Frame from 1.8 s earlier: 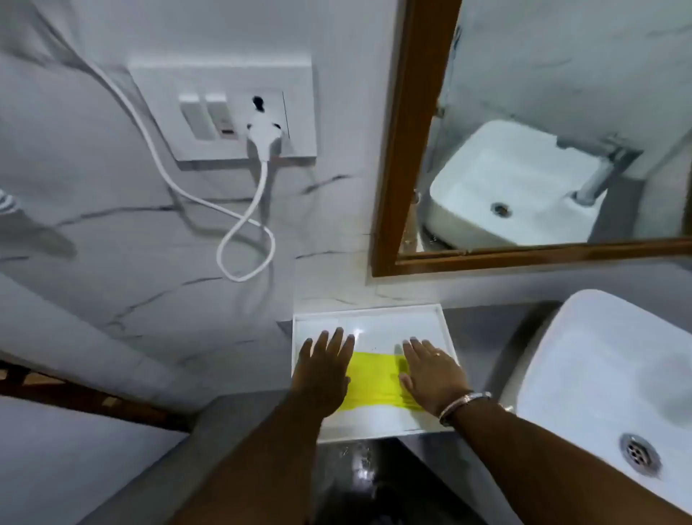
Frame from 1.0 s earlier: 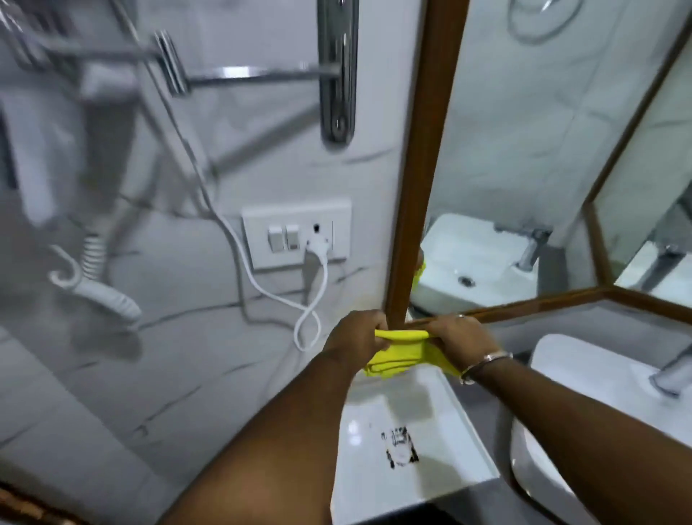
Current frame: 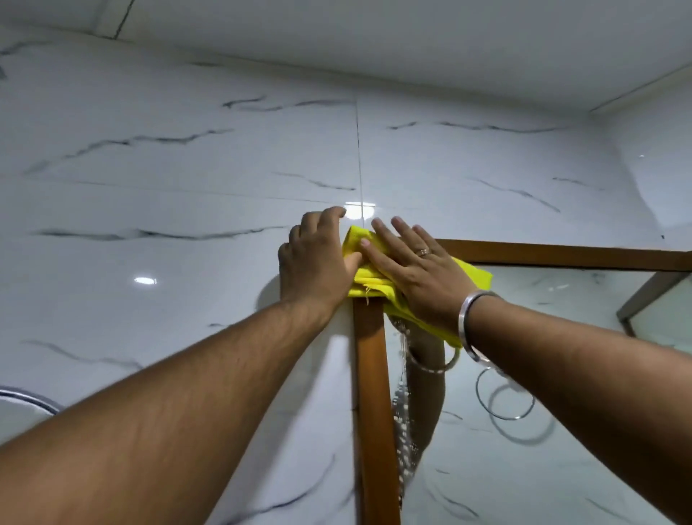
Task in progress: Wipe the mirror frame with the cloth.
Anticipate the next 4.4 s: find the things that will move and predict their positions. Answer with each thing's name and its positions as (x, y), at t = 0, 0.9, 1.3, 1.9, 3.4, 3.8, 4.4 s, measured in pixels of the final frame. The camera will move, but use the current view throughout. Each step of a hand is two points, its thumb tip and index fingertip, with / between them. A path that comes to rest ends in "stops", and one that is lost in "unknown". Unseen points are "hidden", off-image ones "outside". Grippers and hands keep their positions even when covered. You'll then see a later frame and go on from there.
yellow cloth: (405, 284) outside (430, 328) (428, 328) hidden (405, 328) outside
left hand: (361, 252)/(340, 214) (332, 349)/(304, 292) (329, 350)/(302, 294) (329, 352)/(303, 296) (333, 402)/(314, 341) (331, 410)/(315, 349) (335, 425)/(318, 358)
right hand: (389, 282)/(368, 237) (409, 506)/(389, 439) (418, 320)/(400, 273) (422, 303)/(409, 269) unknown

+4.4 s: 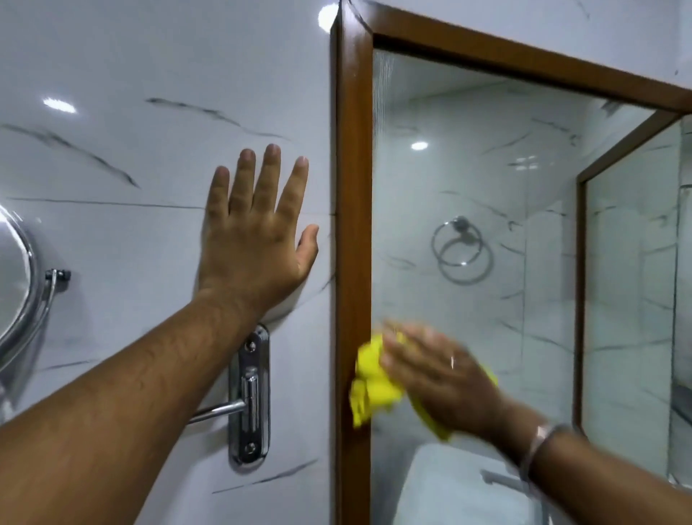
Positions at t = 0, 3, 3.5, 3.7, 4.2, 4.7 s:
yellow cloth: (405, 384) outside outside outside outside (404, 99)
left hand: (313, 227)/(295, 156) (318, 485)/(302, 440) (311, 502)/(314, 441) (312, 506)/(318, 445) (308, 500)/(314, 440) (303, 262)/(278, 186)
right hand: (400, 385)/(373, 359) outside outside unknown

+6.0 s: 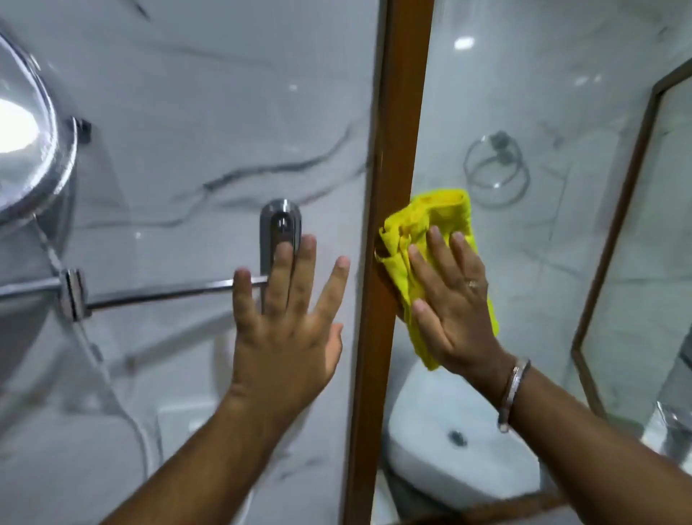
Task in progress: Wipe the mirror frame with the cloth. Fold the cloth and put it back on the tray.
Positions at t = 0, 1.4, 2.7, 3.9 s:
yellow cloth: (435, 271) outside outside outside
left hand: (335, 322)/(340, 257) (324, 383)/(319, 331) outside outside
right hand: (415, 288)/(418, 238) outside outside outside

